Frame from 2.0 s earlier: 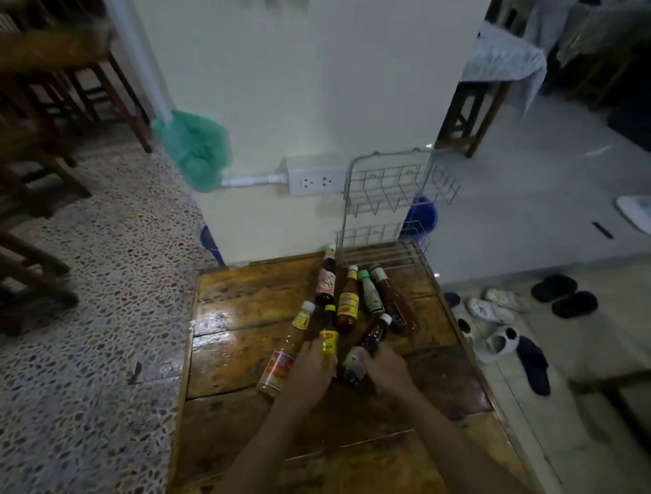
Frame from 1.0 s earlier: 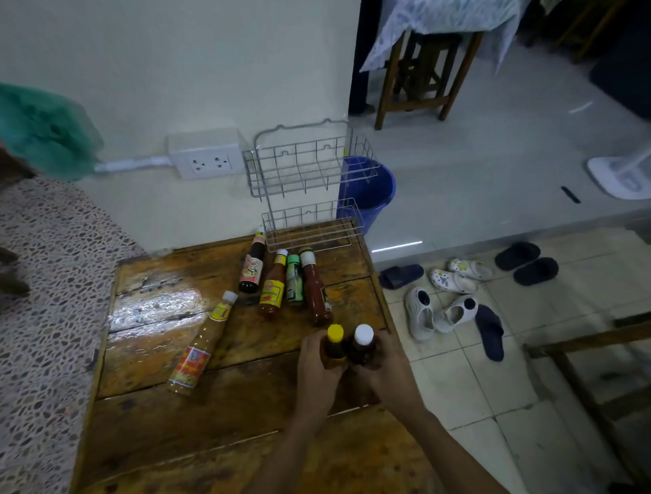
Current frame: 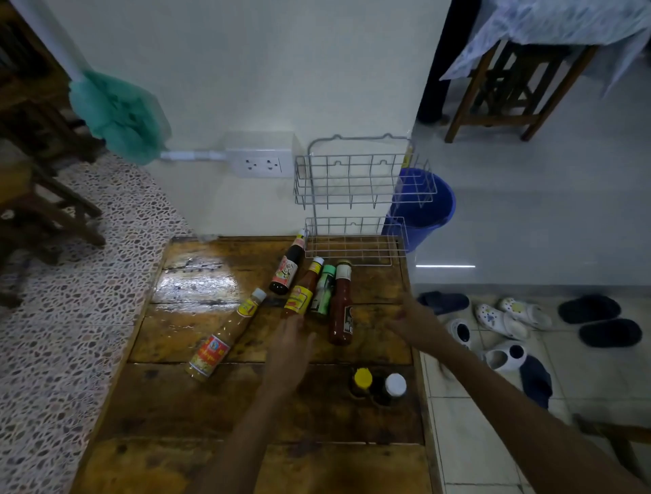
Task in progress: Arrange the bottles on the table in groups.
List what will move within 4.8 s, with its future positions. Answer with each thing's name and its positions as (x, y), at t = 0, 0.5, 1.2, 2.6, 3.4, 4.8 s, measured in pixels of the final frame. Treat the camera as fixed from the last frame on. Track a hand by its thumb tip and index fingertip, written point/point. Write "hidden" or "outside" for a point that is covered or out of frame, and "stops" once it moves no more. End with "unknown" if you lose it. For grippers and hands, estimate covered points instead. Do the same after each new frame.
small green-capped bottle: (323, 291) (326, 281) (355, 331) (359, 344) stops
red sauce bottle with gold cap: (342, 306) (343, 301) (391, 317) (395, 336) stops
large amber sauce bottle with white cap: (225, 337) (225, 337) (225, 337) (225, 337) (234, 324) (364, 433)
small orange chili sauce bottle with yellow label: (302, 291) (302, 291) (302, 291) (302, 291) (297, 294) (399, 441)
left hand: (314, 337)/(304, 320) (327, 295)/(320, 281) (362, 347)/(355, 320) (278, 339)/(274, 311) (242, 334)/(225, 318) (383, 460)/(365, 423)
right hand: (378, 317)/(384, 307) (328, 303)/(338, 299) (382, 342)/(392, 305) (401, 291)/(392, 261) (286, 282)/(306, 292) (387, 461)/(405, 431)

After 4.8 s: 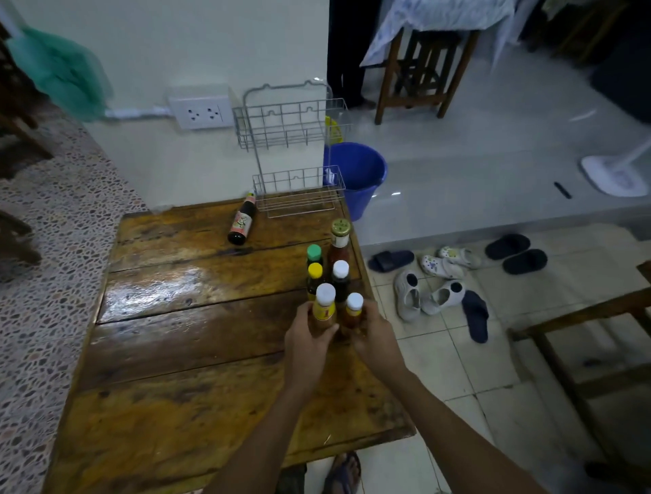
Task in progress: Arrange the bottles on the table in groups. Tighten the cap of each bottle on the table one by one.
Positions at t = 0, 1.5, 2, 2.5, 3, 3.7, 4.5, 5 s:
dark sauce bottle with pink label: (242, 221) (238, 219) (249, 224) (225, 238) (236, 303) (265, 343) (169, 371) (186, 371)
left hand: (339, 325)/(321, 302) (237, 230)/(224, 216) (239, 225)/(234, 224) (222, 249)/(217, 237) (232, 309)/(234, 286) (265, 350)/(271, 329) (184, 388)/(180, 358) (189, 393)/(183, 362)
right hand: (344, 333)/(355, 306) (242, 212)/(253, 188) (236, 212)/(252, 222) (207, 236)/(223, 234) (228, 310)/(234, 299) (261, 358)/(264, 335) (188, 329)/(215, 329) (226, 333)/(236, 326)

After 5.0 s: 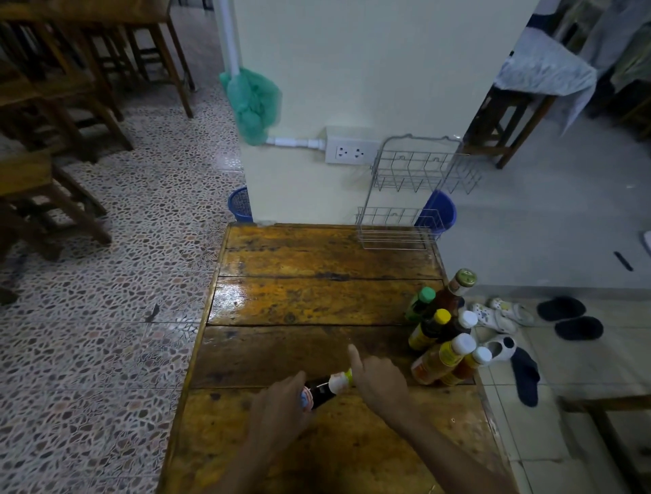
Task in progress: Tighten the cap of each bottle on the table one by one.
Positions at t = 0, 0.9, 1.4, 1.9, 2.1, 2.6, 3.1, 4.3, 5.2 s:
large amber sauce bottle with white cap: (439, 361) (439, 361) (439, 361) (439, 361) (439, 361) (439, 361) (439, 361) (387, 372) (326, 377)
dark sauce bottle with pink label: (317, 393) (307, 380) (308, 399) (271, 292) (259, 280) stops
left hand: (313, 415)/(306, 382) (313, 402)/(302, 377) (303, 410)/(294, 387) (275, 307)/(275, 296) (267, 296)/(264, 282) (271, 302)/(265, 285) (306, 352)/(288, 330) (419, 391)/(392, 359) (333, 396)/(332, 365)
right hand: (355, 363)/(358, 356) (341, 341)/(347, 358) (349, 377)/(355, 391) (258, 281)/(271, 271) (256, 273)/(262, 265) (259, 275)/(264, 266) (314, 285)/(319, 273) (404, 333)/(414, 339) (359, 332)/(365, 349)

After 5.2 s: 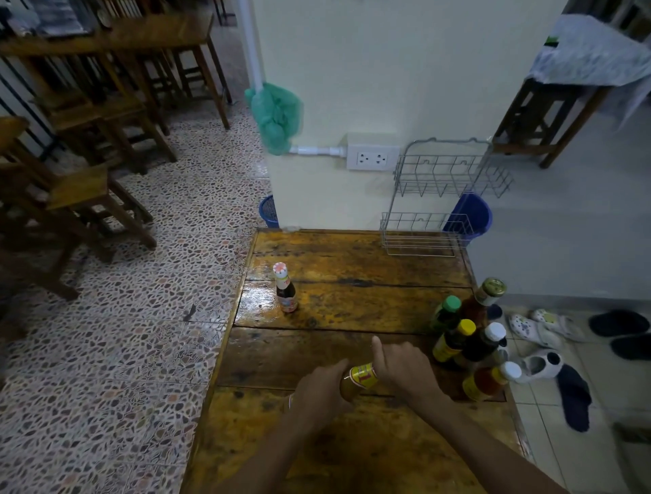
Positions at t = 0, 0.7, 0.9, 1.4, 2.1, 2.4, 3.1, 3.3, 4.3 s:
large amber sauce bottle with white cap: (344, 384) (322, 391) (308, 373) (273, 307) (273, 307) stops
small orange chili sauce bottle with yellow label: (487, 382) (487, 382) (487, 382) (487, 382) (487, 382) (487, 382) (496, 383) (499, 391) (366, 364)
left hand: (350, 403)/(349, 372) (330, 408)/(327, 377) (321, 377)/(311, 358) (285, 298)/(281, 298) (292, 306)/(281, 295) (306, 347)/(285, 341) (507, 393)/(493, 362) (518, 400)/(520, 376) (385, 379)/(372, 355)
right hand: (376, 339)/(384, 358) (349, 344)/(357, 365) (320, 331)/(334, 343) (263, 299)/(274, 282) (271, 296)/(277, 283) (319, 310)/(321, 290) (513, 386)/(511, 363) (507, 384)/(508, 369) (381, 330)/(396, 342)

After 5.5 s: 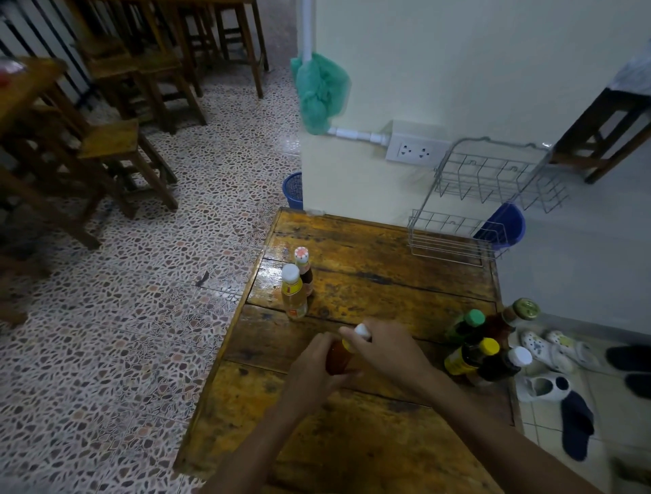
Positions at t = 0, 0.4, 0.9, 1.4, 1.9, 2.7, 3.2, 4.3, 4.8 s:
dark sauce bottle with yellow cap: (468, 358) (468, 358) (468, 358) (468, 358) (460, 362) (444, 371) (384, 370) (329, 380) (283, 349)
small orange chili sauce bottle with yellow label: (341, 354) (300, 341) (289, 323) (293, 325) stops
left hand: (359, 372)/(343, 343) (305, 351)/(304, 327) (294, 327)/(293, 312) (304, 332)/(292, 309) (388, 388)/(367, 361) (467, 385)/(455, 368) (399, 383)/(392, 369) (338, 389)/(324, 373) (295, 365)/(285, 344)
right hand: (341, 330)/(358, 338) (291, 333)/(300, 322) (295, 326)/(291, 292) (306, 334)/(298, 296) (466, 356)/(469, 335) (466, 352)/(479, 354) (398, 338)/(412, 343) (346, 349)/(360, 362) (292, 355)/(287, 347)

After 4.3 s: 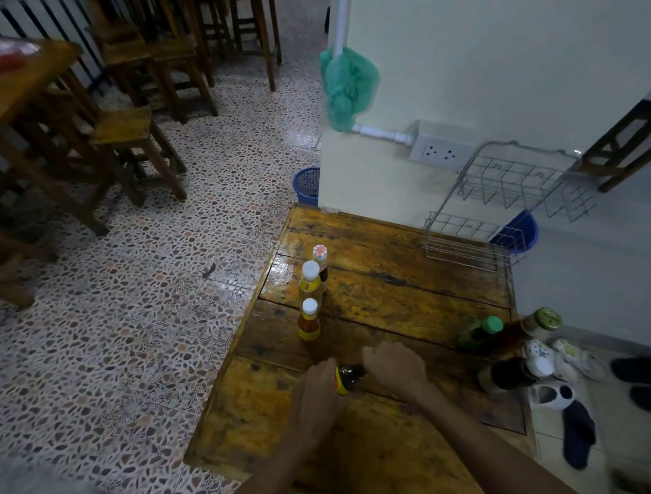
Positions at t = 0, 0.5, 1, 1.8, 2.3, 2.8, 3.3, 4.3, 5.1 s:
dark sauce bottle with yellow cap: (344, 380) (299, 346) (297, 342) stops
dark sauce bottle with white cap: (513, 374) (513, 374) (513, 374) (513, 374) (506, 387) (463, 377) (432, 399) (393, 358) (343, 280)
left hand: (352, 390)/(339, 373) (309, 363)/(300, 341) (312, 352)/(302, 337) (470, 398)/(444, 361) (542, 413)/(534, 391) (502, 407)/(488, 387) (466, 427)/(470, 406) (419, 371)/(402, 345) (370, 306)/(344, 285)
right hand: (363, 350)/(377, 364) (310, 354)/(304, 345) (309, 363)/(306, 326) (501, 369)/(497, 346) (546, 395)/(540, 382) (505, 357)/(502, 357) (473, 367)/(478, 373) (410, 328)/(423, 345) (347, 272)/(345, 256)

